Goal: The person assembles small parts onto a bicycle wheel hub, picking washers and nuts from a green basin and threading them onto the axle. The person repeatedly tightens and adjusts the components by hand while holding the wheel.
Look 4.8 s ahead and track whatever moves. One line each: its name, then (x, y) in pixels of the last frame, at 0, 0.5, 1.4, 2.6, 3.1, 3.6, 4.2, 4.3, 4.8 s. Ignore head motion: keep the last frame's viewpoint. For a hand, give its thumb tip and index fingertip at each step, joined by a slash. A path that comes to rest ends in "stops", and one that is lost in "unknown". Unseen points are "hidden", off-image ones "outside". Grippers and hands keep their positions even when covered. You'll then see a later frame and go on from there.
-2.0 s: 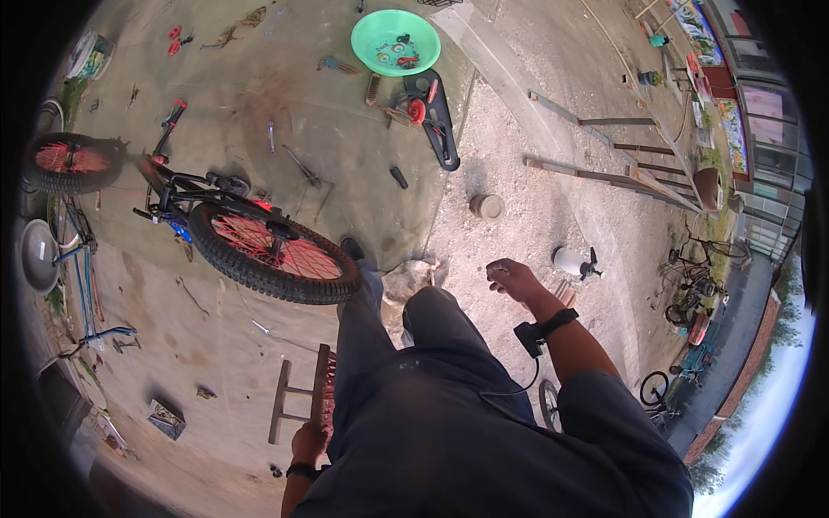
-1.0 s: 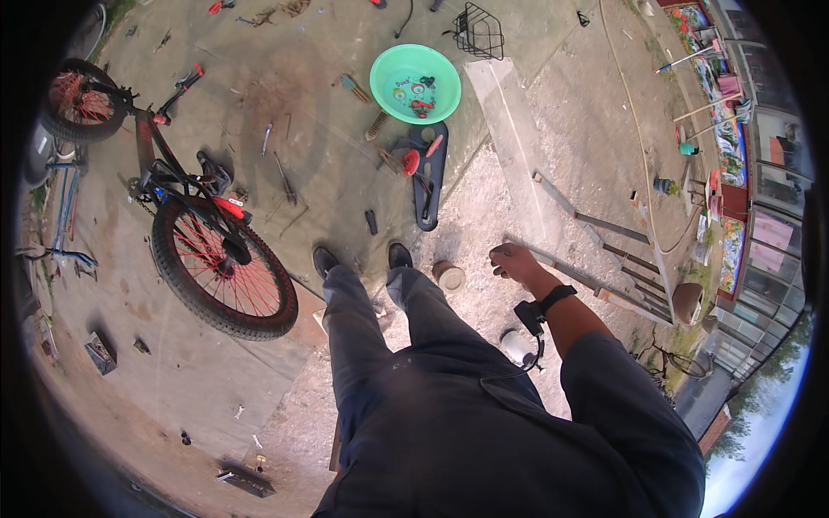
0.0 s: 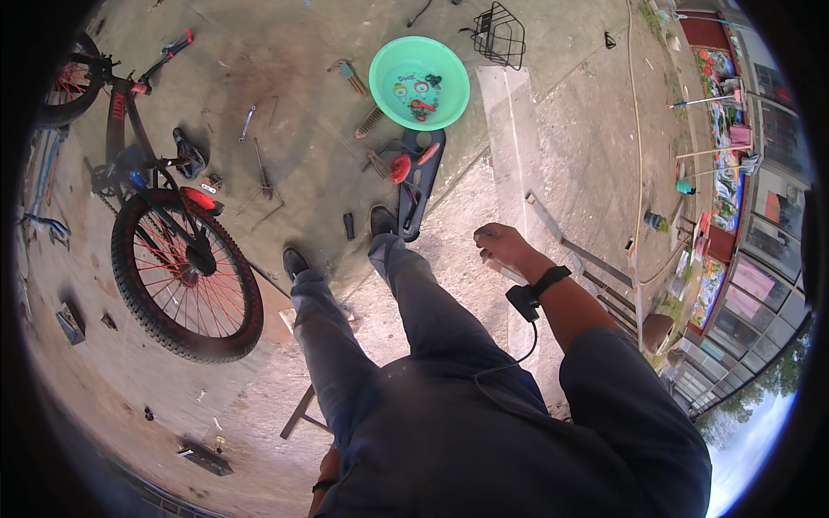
small wooden folding stool: (306, 414) (318, 416) (372, 323) (349, 305) stops
green plastic basin: (418, 83) (418, 83) (418, 83) (417, 81) (424, 76) (397, 70) (322, 78) (315, 90) (304, 197)
left hand: (347, 451)/(341, 448) (365, 441)/(361, 440) (375, 363)/(373, 357) (227, 340)/(223, 336) (216, 314)/(209, 309) (203, 321)/(195, 314) (186, 344)/(177, 331) (184, 347)/(175, 337) (211, 355)/(201, 346)
right hand: (475, 238)/(474, 237) (473, 241)/(473, 241) (400, 211)/(403, 206) (422, 117)/(422, 130) (419, 102)/(411, 104) (412, 112)/(412, 110) (389, 123)/(387, 115) (388, 133)/(387, 124) (379, 232)/(378, 216)

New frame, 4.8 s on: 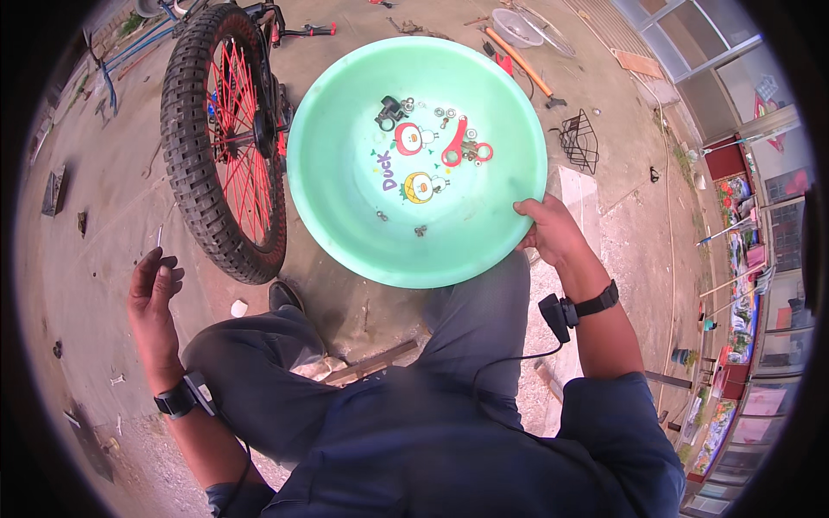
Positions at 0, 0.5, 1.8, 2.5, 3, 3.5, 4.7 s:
green plastic basin: (417, 162) (405, 191) (393, 208) stops
left hand: (163, 269)/(160, 251) (186, 279)/(183, 262) (192, 274)/(187, 257) (192, 271)/(187, 253) unknown
right hand: (518, 201)/(510, 197) (508, 236)/(502, 224) (499, 247)/(492, 235) (497, 252)/(486, 235) stops

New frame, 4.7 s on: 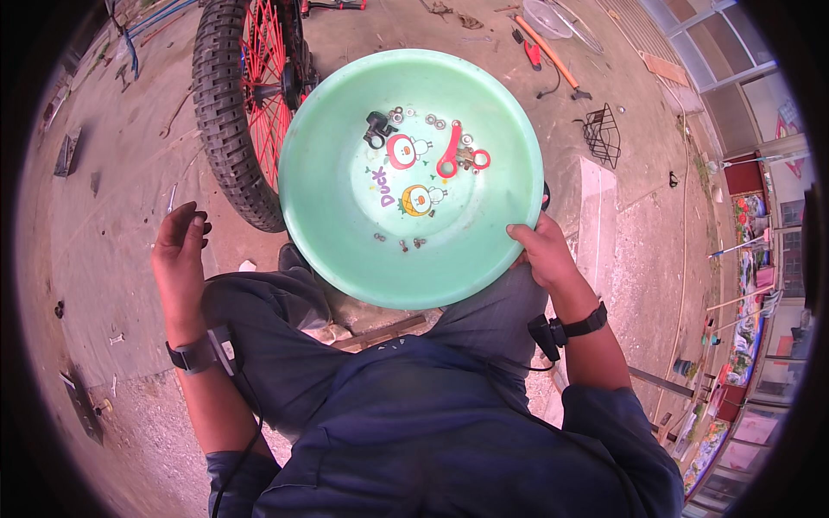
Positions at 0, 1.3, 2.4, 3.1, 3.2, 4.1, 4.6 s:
green plastic basin: (411, 179) (410, 178) (416, 190) (420, 187) (420, 187) (451, 147) (454, 98)
silver axle nut: hidden hidden hidden hidden hidden (338, 205) (340, 255)
left hand: (198, 220)/(194, 205) (187, 226)/(181, 215) (424, 157)/(428, 141) (410, 169)/(412, 158) (411, 168)/(413, 158) (341, 216)/(340, 198) (341, 267)/(341, 250)
right hand: (511, 229)/(501, 211) (512, 227)/(504, 214) (517, 239)/(506, 222) (518, 235)/(507, 222) (518, 236)/(507, 222) (529, 216)/(522, 209) (505, 162)/(502, 156)

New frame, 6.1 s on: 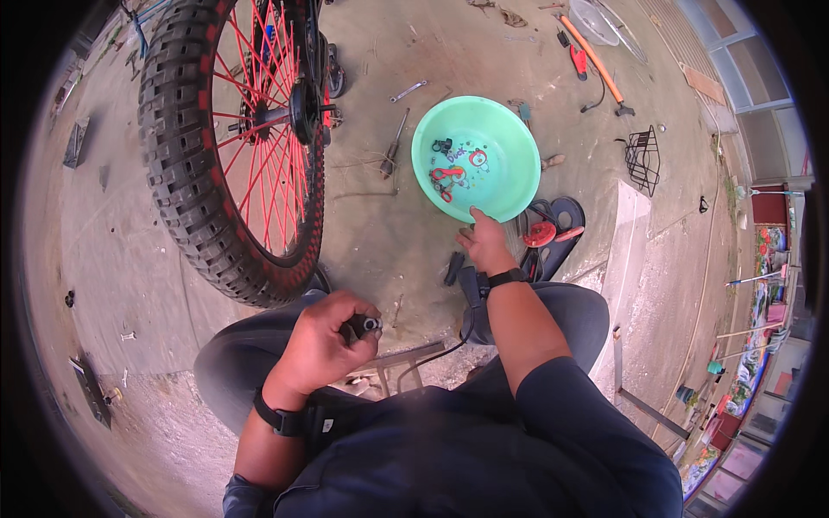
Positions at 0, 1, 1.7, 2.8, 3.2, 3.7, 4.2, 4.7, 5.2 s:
green plastic basin: (475, 159) (455, 158) stops
silver axle nut: (370, 324) (220, 325) (235, 137) (253, 127) stops
silver flanged axle nut: hidden (324, 274) (395, 115) hidden hidden hidden hidden hidden hidden
left hand: (373, 336)/(371, 321) (206, 335)/(216, 307) (228, 134)/(239, 136) (248, 126)/(257, 128) (249, 134)/(255, 123) (247, 136)/(252, 122) (243, 139)/(252, 128) stops
right hand: (471, 203)/(473, 206) (329, 294)/(328, 263) (395, 117)/(394, 107) (377, 102)/(365, 93) (375, 101)/(364, 93) (390, 104)/(378, 104) (400, 95)/(379, 102) (400, 110)/(383, 106) (412, 109)/(398, 105)

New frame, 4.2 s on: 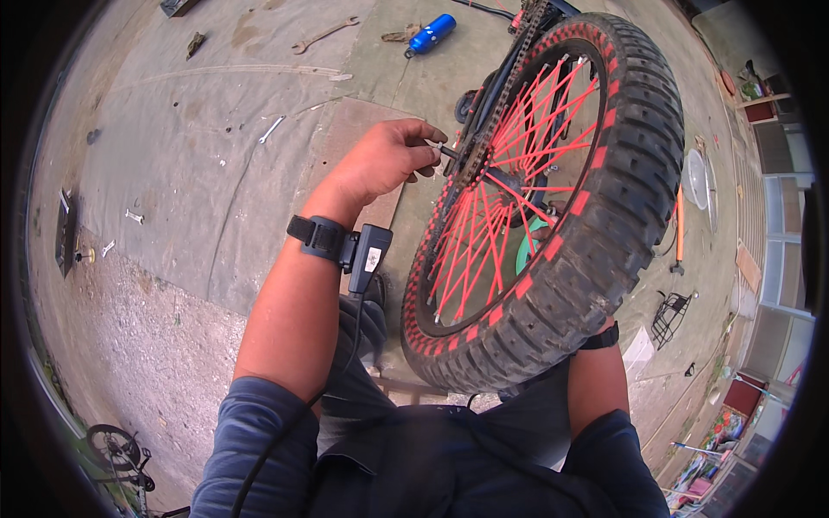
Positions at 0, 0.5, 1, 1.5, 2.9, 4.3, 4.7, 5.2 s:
silver axle nut: (439, 148) (438, 149) (439, 147) (439, 147) (440, 146) (453, 151) stops
left hand: (436, 156)/(443, 147) (432, 152)/(444, 139) (433, 145)/(442, 142) (430, 158)/(444, 139) (436, 155)/(441, 145) (451, 153)/(459, 151) stops
right hand: (589, 227)/(559, 206) (573, 229)/(561, 214) (574, 225)/(566, 215) (568, 228)/(567, 220) (569, 233)/(566, 218) (579, 227)/(577, 213) stops

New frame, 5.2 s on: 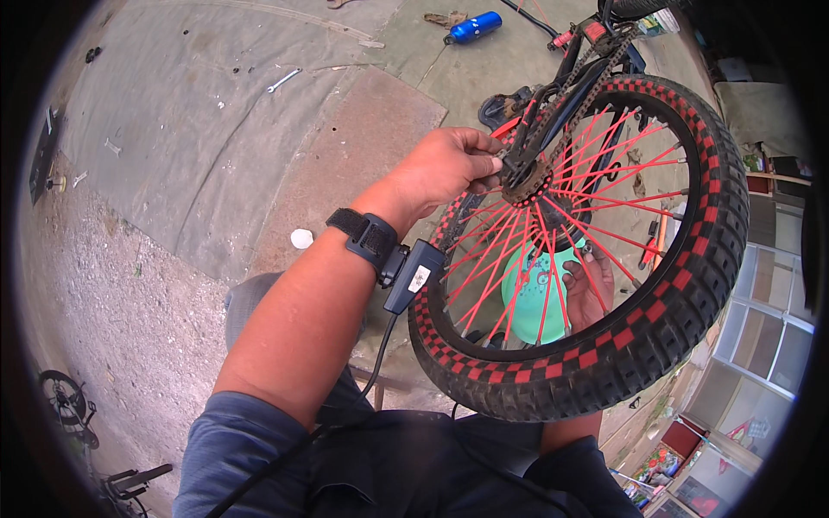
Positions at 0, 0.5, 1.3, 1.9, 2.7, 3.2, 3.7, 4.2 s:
silver flanged axle nut: (586, 250) (585, 250) (600, 264) (615, 288) (624, 296) stops
left hand: (500, 162)/(506, 156) (502, 160)/(498, 162) (488, 136)/(483, 144) (482, 135)/(477, 134) (479, 138)/(477, 132) (480, 139)/(480, 131) (476, 141)/(480, 129) (481, 153)/(489, 136)
right hand: (589, 256)/(588, 243) (590, 258)/(588, 245) (601, 277)/(604, 255) (613, 301)/(620, 277) (617, 306)/(629, 285) stops

